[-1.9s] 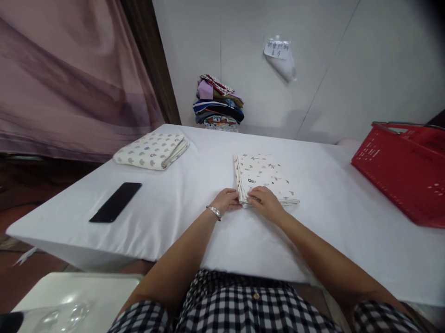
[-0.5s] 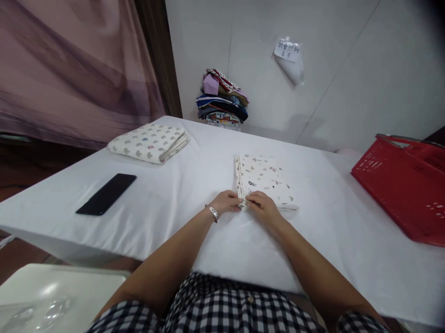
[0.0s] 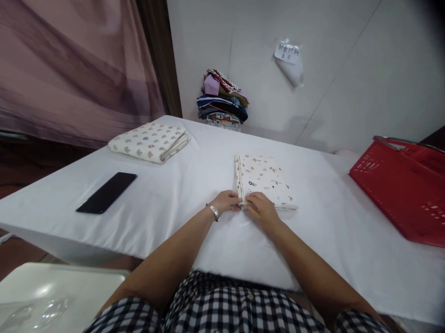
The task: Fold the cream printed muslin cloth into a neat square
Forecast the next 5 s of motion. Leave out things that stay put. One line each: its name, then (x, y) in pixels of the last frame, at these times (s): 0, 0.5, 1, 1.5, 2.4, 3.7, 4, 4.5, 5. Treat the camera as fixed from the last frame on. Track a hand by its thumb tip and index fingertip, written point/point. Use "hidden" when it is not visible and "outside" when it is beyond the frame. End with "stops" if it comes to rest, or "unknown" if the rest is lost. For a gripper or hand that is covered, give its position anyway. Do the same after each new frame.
left hand: (245, 200)/(238, 198) (245, 199)/(238, 198) (244, 198)/(239, 199) (244, 199)/(239, 199) (242, 202)/(239, 200) (244, 199)/(242, 199) (244, 200)/(239, 197) (249, 206)/(242, 193) (247, 208)/(246, 192)
right hand: (246, 204)/(244, 201) (250, 198)/(248, 199) (244, 206)/(242, 199) (250, 200)/(248, 198) (252, 199)/(249, 194) (250, 200)/(247, 194) (252, 197)/(251, 192) stops

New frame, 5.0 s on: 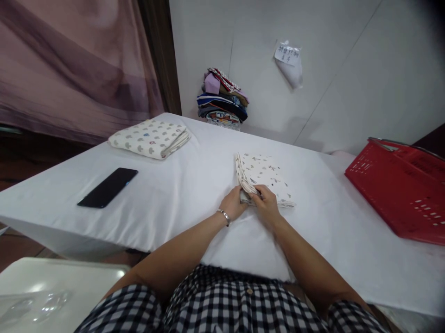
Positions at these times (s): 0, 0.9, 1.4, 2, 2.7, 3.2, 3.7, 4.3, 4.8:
cream muslin cloth with plant and animal print: (263, 179) (264, 179) (261, 178) (264, 182) (260, 188) (259, 185) (260, 185) (264, 184) (261, 187)
left hand: (246, 204)/(246, 189) (245, 193)/(238, 189) (245, 190)/(237, 189) (247, 195)/(238, 194) (248, 202)/(239, 201) (247, 200)/(239, 201) (247, 200)/(238, 201) (249, 201)/(239, 200) (237, 193)/(231, 191)
right hand: (253, 193)/(251, 188) (248, 199)/(243, 194) (261, 196)/(256, 189) (287, 192)/(289, 187) (240, 163)/(240, 157) (235, 162)/(238, 156) (251, 159)/(254, 154) (274, 170)/(279, 166) (287, 203)/(288, 193)

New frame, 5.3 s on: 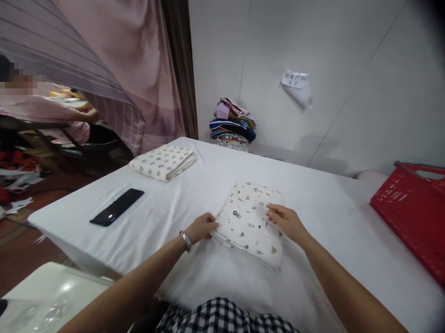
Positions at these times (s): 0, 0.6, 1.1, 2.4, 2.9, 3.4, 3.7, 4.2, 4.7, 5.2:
cream muslin cloth with plant and animal print: (251, 220) (251, 223) (250, 224) (250, 222) (250, 223) (249, 224) (249, 222) (251, 219) (244, 219) (254, 210)
left hand: (219, 225)/(215, 224) (217, 226)/(214, 228) (217, 226)/(213, 229) (217, 226)/(213, 229) (217, 226)/(213, 229) (216, 226)/(215, 224) (216, 226)/(215, 223) (222, 219)/(216, 215) (213, 207)/(209, 200) (233, 180)/(228, 173)
right hand: (270, 212)/(266, 207) (241, 192)/(234, 193) (237, 190)/(232, 191) (241, 180)/(238, 183) (240, 181)/(241, 181) (233, 191)/(234, 183) (259, 196)/(261, 186) (281, 198)/(284, 192) (275, 198)/(278, 198) (289, 224)/(293, 215)

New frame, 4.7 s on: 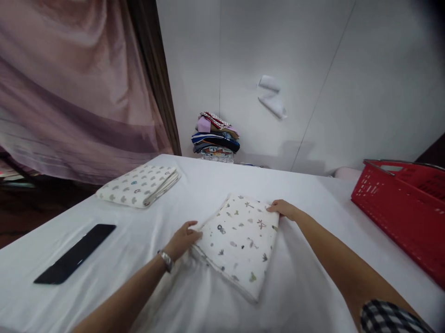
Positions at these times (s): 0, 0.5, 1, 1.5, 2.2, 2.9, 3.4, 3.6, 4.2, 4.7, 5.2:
cream muslin cloth with plant and animal print: (238, 239) (248, 226) (249, 227) (254, 231) (252, 232) (247, 226) (246, 226) (245, 225) (245, 227) (245, 226) (250, 228)
left hand: (203, 231)/(199, 223) (222, 196)/(216, 189) (213, 215)/(206, 210) (231, 219)/(224, 206) (230, 212)/(225, 201) (214, 205)/(210, 200) (217, 199)/(211, 200) (217, 199)/(212, 201) (217, 197)/(214, 202) (212, 206)/(209, 207) (217, 241)/(209, 227)
right hand: (267, 210)/(270, 209) (286, 236)/(288, 224) (281, 221)/(285, 213) (281, 228)/(284, 216) (264, 216)/(261, 204) (266, 207)/(265, 200) (276, 205)/(275, 202) (272, 201)/(272, 202) (270, 200)/(271, 202) (275, 209)/(278, 208) (287, 239)/(289, 232)

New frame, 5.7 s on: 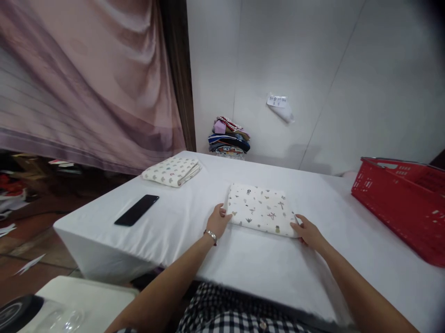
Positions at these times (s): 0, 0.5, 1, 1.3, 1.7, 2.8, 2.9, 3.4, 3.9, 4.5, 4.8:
left hand: (230, 215)/(224, 205) (228, 217)/(227, 209) (228, 195)/(232, 196) (230, 196)/(233, 196) (230, 194)/(232, 196) (230, 196)/(232, 198) (231, 196)/(232, 195) (230, 196)/(232, 199) (231, 195)/(232, 196) (235, 199)/(233, 194) (234, 199)/(232, 194)
right hand: (292, 222)/(295, 215) (259, 222)/(259, 212) (243, 198)/(242, 190) (238, 189)/(237, 183) (233, 181)/(232, 184) (228, 178)/(231, 186) (227, 181)/(230, 188) (223, 186)/(224, 183) (284, 197)/(285, 194) (289, 211)/(292, 218) (291, 211)/(292, 215)

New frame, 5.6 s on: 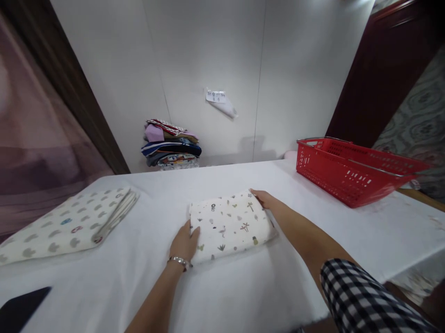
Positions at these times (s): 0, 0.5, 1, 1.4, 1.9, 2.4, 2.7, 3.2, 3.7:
left hand: (197, 228)/(191, 221) (198, 222)/(191, 218) (204, 204)/(200, 202) (206, 205)/(202, 206) (208, 201)/(202, 205) (209, 197)/(200, 206) (209, 201)/(203, 204) (207, 201)/(201, 208) (205, 200)/(199, 204)
right hand: (250, 191)/(248, 195) (248, 191)/(249, 189) (248, 190)/(247, 184) (250, 189)/(248, 182) (248, 190)/(246, 182) (247, 190)/(246, 184) (245, 190)/(245, 186) (242, 192)/(241, 189) (243, 189)/(239, 184)

